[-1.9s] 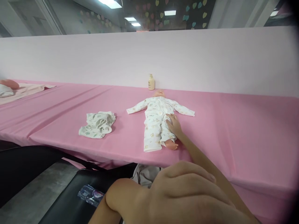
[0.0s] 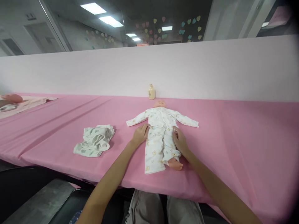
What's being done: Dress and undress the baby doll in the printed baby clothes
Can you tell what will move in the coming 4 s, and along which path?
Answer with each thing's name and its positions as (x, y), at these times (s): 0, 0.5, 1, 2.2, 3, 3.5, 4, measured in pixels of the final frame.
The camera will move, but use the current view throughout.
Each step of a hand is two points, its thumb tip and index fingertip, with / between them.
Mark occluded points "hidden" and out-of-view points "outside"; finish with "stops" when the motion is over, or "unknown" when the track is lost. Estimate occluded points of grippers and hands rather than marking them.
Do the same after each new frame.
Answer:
left hand: (149, 128)/(150, 127) (156, 133)/(155, 134) (155, 132)/(154, 134) (160, 109)/(162, 107) stops
right hand: (174, 131)/(173, 126) (170, 134)/(174, 125) (170, 135)/(170, 127) (162, 108)/(161, 109) stops

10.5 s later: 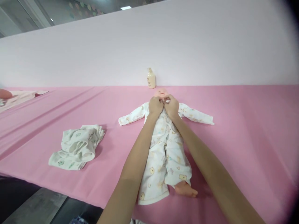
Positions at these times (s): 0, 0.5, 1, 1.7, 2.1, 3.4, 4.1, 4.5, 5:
left hand: (161, 101)/(164, 101) (161, 100)/(163, 100) (162, 99)/(164, 99) (162, 101)/(160, 94) (162, 108)/(162, 98) (162, 119)/(166, 112) (162, 116)/(168, 106) (159, 114)/(165, 102) (163, 110)/(162, 107)
right hand: (165, 101)/(163, 99) (165, 101)/(164, 100) (167, 101)/(167, 100) (168, 102)/(166, 100) (166, 109)/(165, 108) (169, 119)/(168, 118) (168, 119)/(168, 119) (164, 116)/(169, 116) (166, 114)/(170, 114)

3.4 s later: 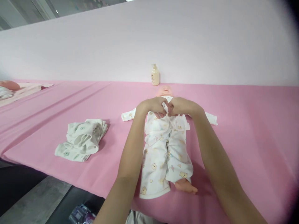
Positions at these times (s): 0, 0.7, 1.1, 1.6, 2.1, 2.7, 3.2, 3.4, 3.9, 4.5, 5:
white printed baby shirt: (167, 114) (168, 114) (167, 113) (169, 111) (184, 110) stops
white printed baby pants: (166, 157) (166, 157) (166, 157) (166, 157) (166, 157) (165, 151) (163, 160) (164, 166) (165, 180) (166, 188) (170, 198)
left hand: (165, 117)/(170, 109) (166, 113)/(172, 104) (163, 112)/(169, 99) (167, 107)/(165, 105) (134, 102)/(132, 96) (166, 117)/(161, 112) (164, 124)/(160, 120) (163, 128)/(160, 124) (166, 133)/(159, 131) (164, 138)/(160, 138) (168, 165)/(164, 156)
right hand: (172, 117)/(172, 116) (171, 117)/(172, 116) (167, 114)/(172, 114) (169, 112)/(174, 112) (213, 98)/(212, 99) (165, 103)/(166, 106) (165, 113)/(167, 118) (167, 119)/(168, 123) (170, 131)/(170, 133) (170, 141)/(170, 137) (173, 160)/(170, 149)

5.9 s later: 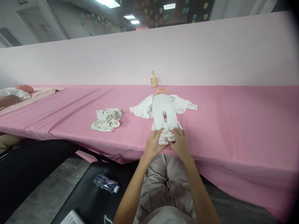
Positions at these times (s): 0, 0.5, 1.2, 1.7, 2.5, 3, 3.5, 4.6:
white printed baby pants: (166, 135) (168, 138) (166, 140) (168, 146) (162, 201) (170, 199) (178, 178) (176, 156)
left hand: (168, 142)/(164, 129) (165, 143)/(167, 143) (161, 143)/(161, 142) (162, 148)/(159, 148) unknown
right hand: (172, 139)/(169, 133) (172, 137)/(173, 132) (176, 142)/(174, 142) (179, 148)/(178, 147) (206, 202)/(173, 207) unknown

